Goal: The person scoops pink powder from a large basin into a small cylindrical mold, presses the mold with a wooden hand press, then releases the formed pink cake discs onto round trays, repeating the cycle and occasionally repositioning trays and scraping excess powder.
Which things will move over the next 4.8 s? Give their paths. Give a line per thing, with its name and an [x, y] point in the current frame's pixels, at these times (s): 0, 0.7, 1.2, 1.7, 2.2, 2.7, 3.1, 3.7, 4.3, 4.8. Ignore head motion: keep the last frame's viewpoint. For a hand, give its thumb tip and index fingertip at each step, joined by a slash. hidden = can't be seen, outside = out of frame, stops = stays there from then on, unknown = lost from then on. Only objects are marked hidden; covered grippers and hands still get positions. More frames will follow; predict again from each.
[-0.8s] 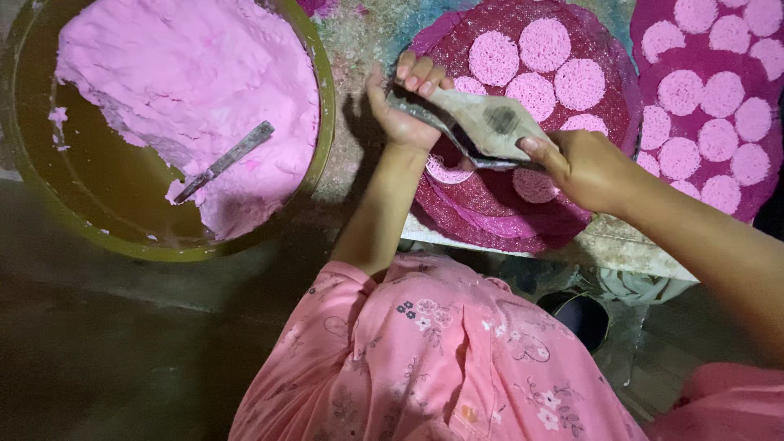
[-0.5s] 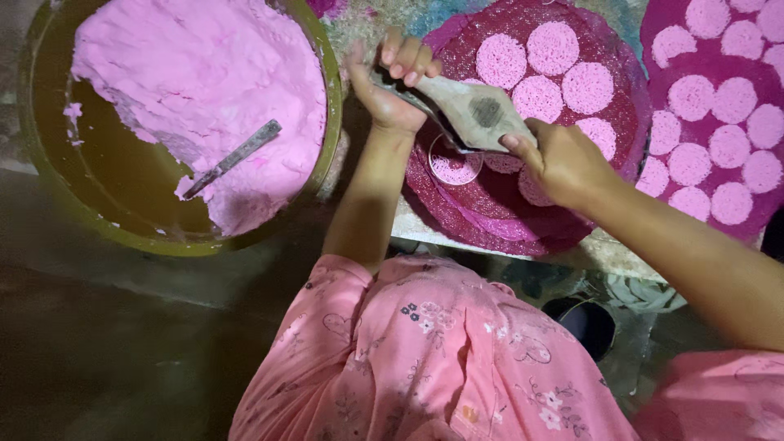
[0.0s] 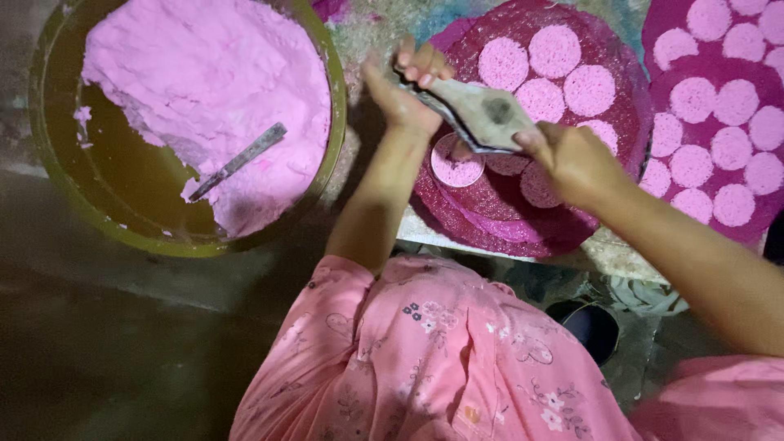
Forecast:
wooden hand press with brass mold: [472, 114] [521, 95] [588, 38] [348, 8] [350, 26] stops
thin white plastic ring: [457, 160] [457, 160] [427, 168] [359, 200] hidden hidden hidden hidden [374, 214] [382, 196]
round dark red mesh tray with pink discs: [539, 120] [539, 120] [539, 120] [539, 120] [539, 120] [525, 126] [529, 124] [645, 159] [699, 221] [701, 193]
left hand: [372, 50]/[401, 71] [443, 163]/[426, 104] [440, 205]/[404, 138] [373, 219]/[345, 165] [415, 153]/[414, 126] [422, 105]/[420, 75] [420, 96]/[427, 86] [566, 75]/[597, 51] [709, 140]/[738, 125] [427, 144]/[430, 124]
right hand: [518, 138]/[528, 150] [573, 176]/[541, 171] [574, 110]/[556, 109] [353, 49]/[373, 35] [616, 83]/[620, 77] [617, 100]/[626, 99] [620, 92]/[628, 88] [758, 184]/[759, 184] outside [565, 90]/[567, 80]

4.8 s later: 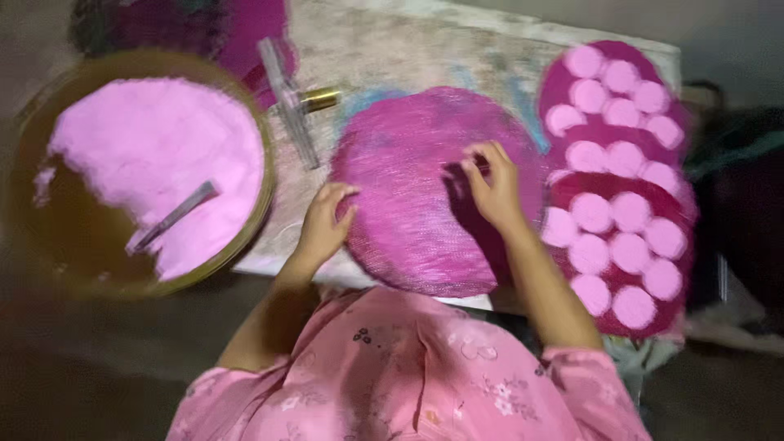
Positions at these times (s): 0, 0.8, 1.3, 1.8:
wooden hand press with brass mold: [290, 104] [323, 72] [313, 161] [161, 354]
thin white plastic ring: [304, 252] [316, 224] [295, 209] [261, 184]
left hand: [355, 206]/[358, 189] [313, 253]/[317, 247] [328, 207]/[322, 171] [184, 307]/[227, 269]
right hand: [465, 161]/[466, 153] [326, 77]/[340, 78] [376, 224]/[392, 198] [201, 300]/[237, 268]

